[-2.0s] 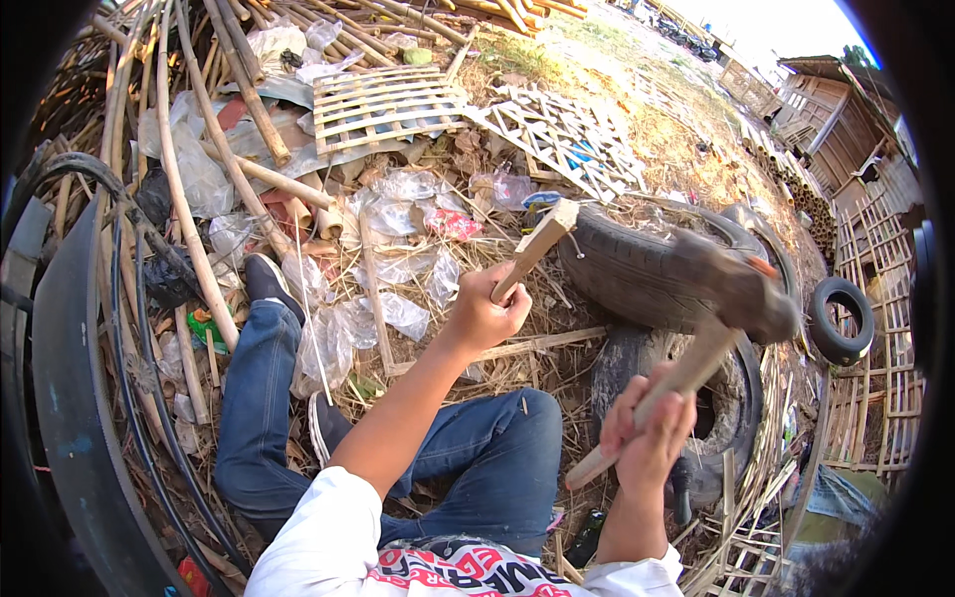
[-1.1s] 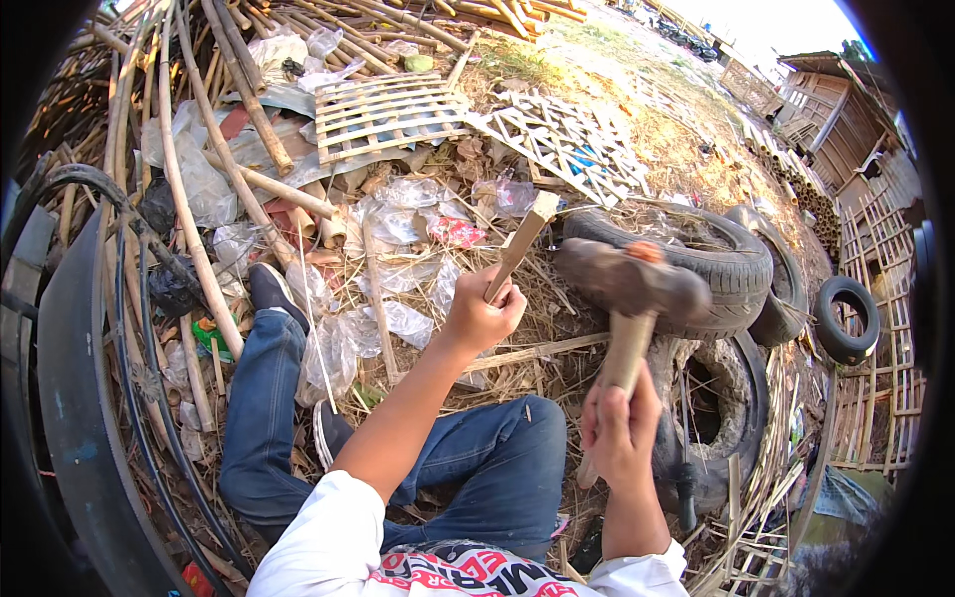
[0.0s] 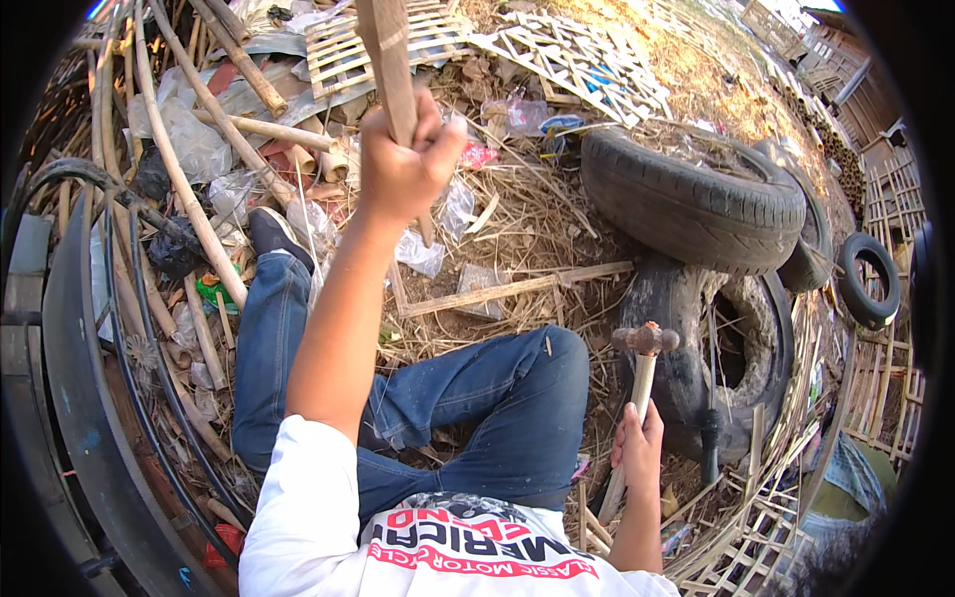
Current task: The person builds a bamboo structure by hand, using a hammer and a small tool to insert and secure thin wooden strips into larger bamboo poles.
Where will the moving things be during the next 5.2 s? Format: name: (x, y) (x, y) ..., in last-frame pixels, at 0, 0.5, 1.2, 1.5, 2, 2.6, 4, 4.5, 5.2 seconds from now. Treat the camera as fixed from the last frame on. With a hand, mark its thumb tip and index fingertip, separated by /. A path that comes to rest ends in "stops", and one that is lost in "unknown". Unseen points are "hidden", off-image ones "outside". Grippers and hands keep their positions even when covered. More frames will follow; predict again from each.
ball-peen hammer: (642, 382) (579, 407) (608, 375) stops
flat bamboo strip: (395, 97) (375, 220) (448, 244) (451, 235) (456, 227) (452, 210) (284, 196) (329, 235) (444, 221)
left hand: (459, 123)/(416, 150) (439, 270)/(414, 221) (454, 250)/(456, 245) (461, 250)/(455, 247) (469, 277)/(466, 276) (455, 246)/(465, 241) (189, 135)/(190, 150) (227, 164)/(228, 177) (452, 234)/(428, 204)
right hand: (626, 400)/(624, 410) (566, 424)/(572, 435) (605, 389)/(604, 398) (599, 376)/(598, 387) (602, 387)/(614, 385) (480, 315)/(487, 315) (503, 283)/(540, 226) (496, 317)/(507, 291) (480, 296)/(475, 303)

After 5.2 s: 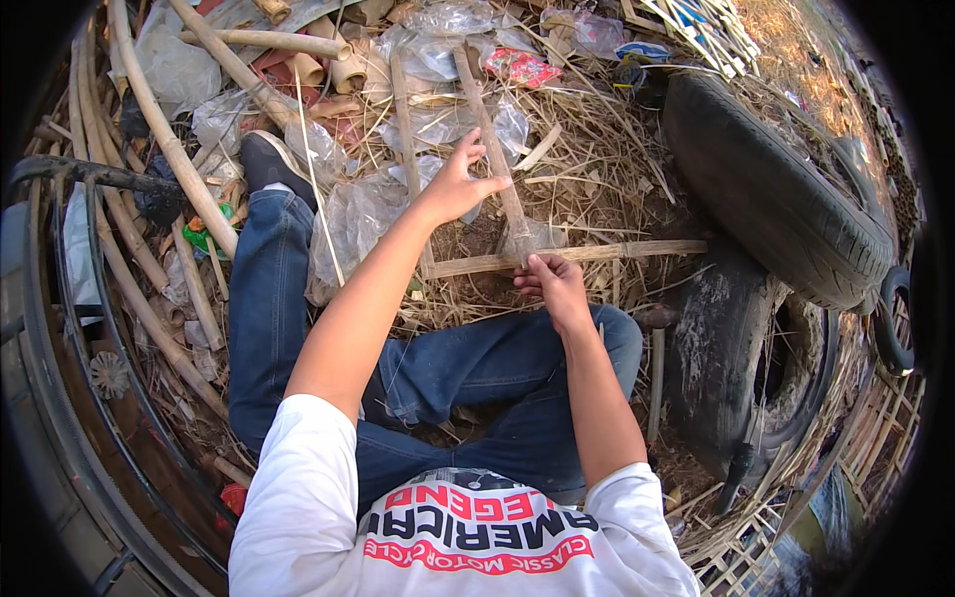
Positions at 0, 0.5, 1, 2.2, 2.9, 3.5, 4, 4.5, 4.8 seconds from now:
left hand: (505, 173)/(475, 128) (528, 227)/(524, 214) (504, 196)/(488, 171) (386, 305)/(370, 290) (524, 427)/(520, 407) (529, 430)/(545, 409) (357, 304)/(374, 278) (415, 308)/(422, 285) (454, 290)/(452, 260)
right hand: (531, 255)/(524, 260) (519, 258)/(520, 280) (516, 258)/(516, 280) (581, 354)/(589, 358) (516, 502)/(518, 495) (626, 443)/(632, 436) (607, 413)/(607, 400) (616, 413)/(626, 405) (657, 384)/(659, 376)

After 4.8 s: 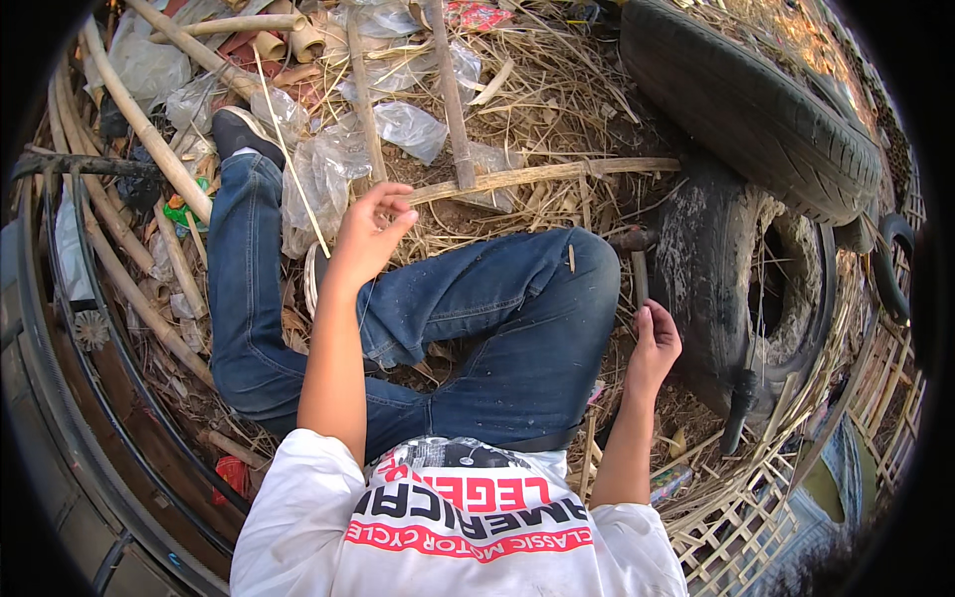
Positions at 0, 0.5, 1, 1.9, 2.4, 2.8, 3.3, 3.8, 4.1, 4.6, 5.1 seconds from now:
left hand: (413, 220)/(409, 192) (483, 156)/(468, 148) (488, 155)/(481, 142) (484, 120)/(479, 141) (484, 136)/(465, 130) (484, 137)/(463, 125) (471, 170)/(474, 149) (481, 192)/(474, 184) (482, 187)/(470, 183) stops
right hand: (642, 309)/(643, 301) (481, 184)/(480, 174) (487, 185)/(490, 177) (487, 186)/(487, 179) (489, 185)/(491, 179) (488, 185)/(490, 178) (487, 190)/(483, 180) (498, 196)/(481, 177) (498, 198)/(483, 173) (485, 190)/(488, 164) (474, 183)/(490, 165)

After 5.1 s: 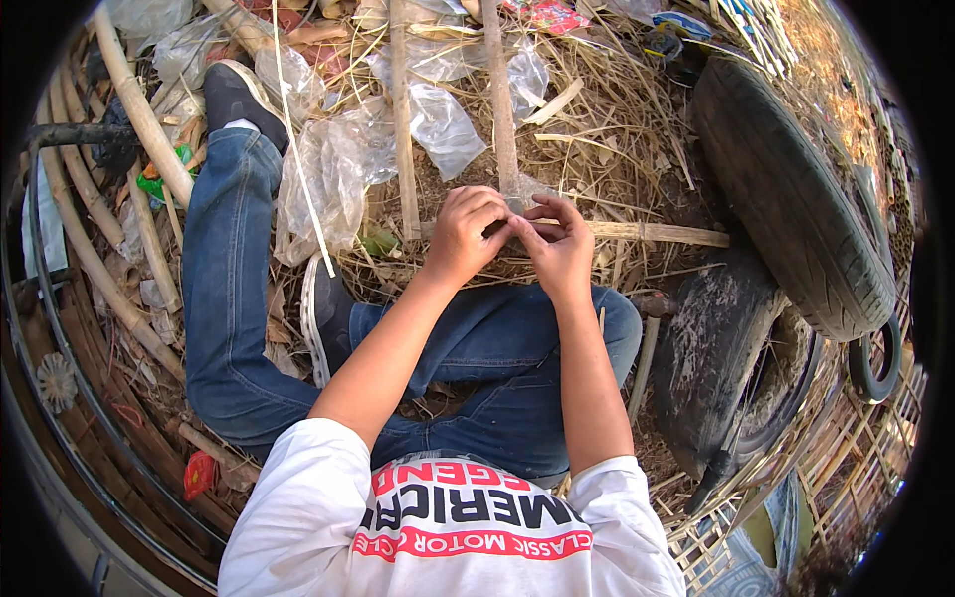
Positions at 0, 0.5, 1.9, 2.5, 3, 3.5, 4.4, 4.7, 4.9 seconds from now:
right hand: (514, 220)/(533, 200) (518, 221)/(543, 196) (526, 215)/(549, 205) (526, 216)/(550, 205) (526, 214)/(557, 194) (525, 216)/(559, 192) (534, 214)/(573, 186) (665, 326)/(688, 319) (632, 387)/(658, 372)

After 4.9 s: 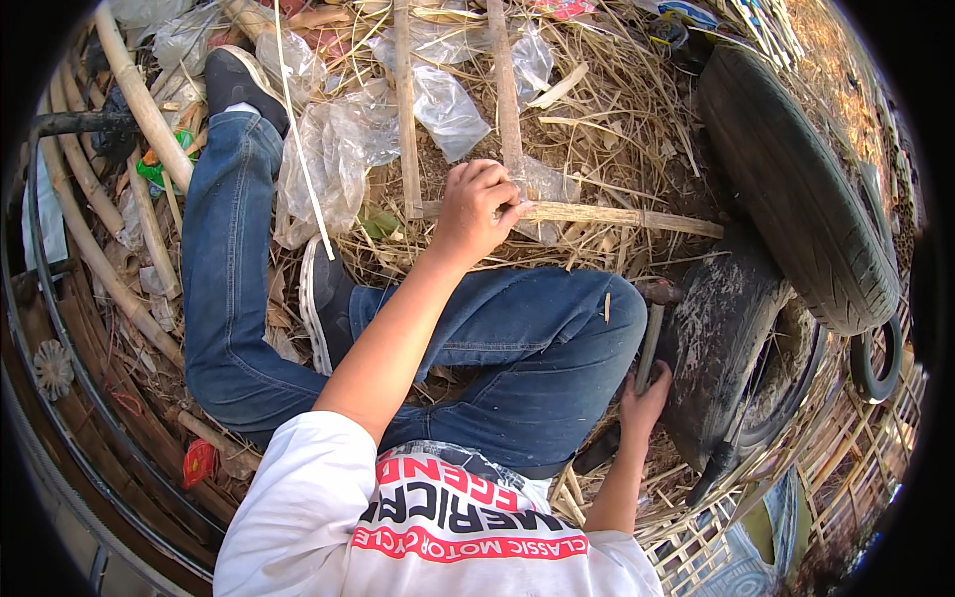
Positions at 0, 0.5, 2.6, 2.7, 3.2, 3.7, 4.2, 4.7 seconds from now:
ball-peen hammer: (651, 336) (649, 330) (577, 246) (581, 245) (576, 245) (581, 242) (578, 242) (572, 241)
right hand: (635, 375)/(662, 361) (629, 369)/(653, 356) (592, 321)/(609, 272) stops

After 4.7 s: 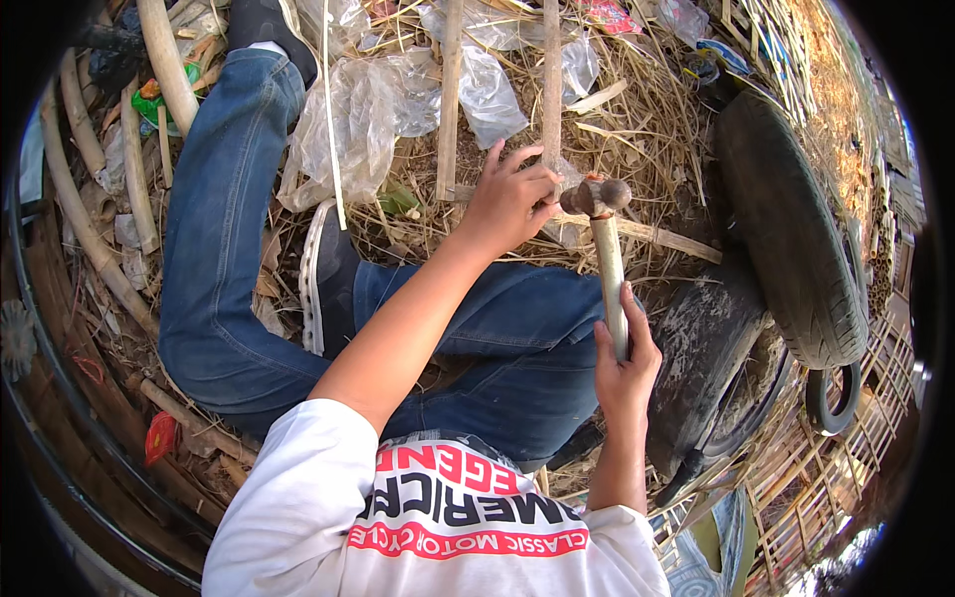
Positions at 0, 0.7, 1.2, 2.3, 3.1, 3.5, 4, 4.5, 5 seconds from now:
ball-peen hammer: (607, 251) (633, 253) (614, 252) (618, 253) (627, 252) (611, 241) (636, 240) (636, 241) (618, 246)
right hand: (602, 325)/(628, 284) (611, 328)/(639, 288) (606, 325)/(631, 287) (611, 327)/(633, 289) (618, 320)/(645, 279) (614, 309)/(638, 266) (620, 310)/(644, 269) (620, 318)/(642, 282) (615, 319)/(637, 283)

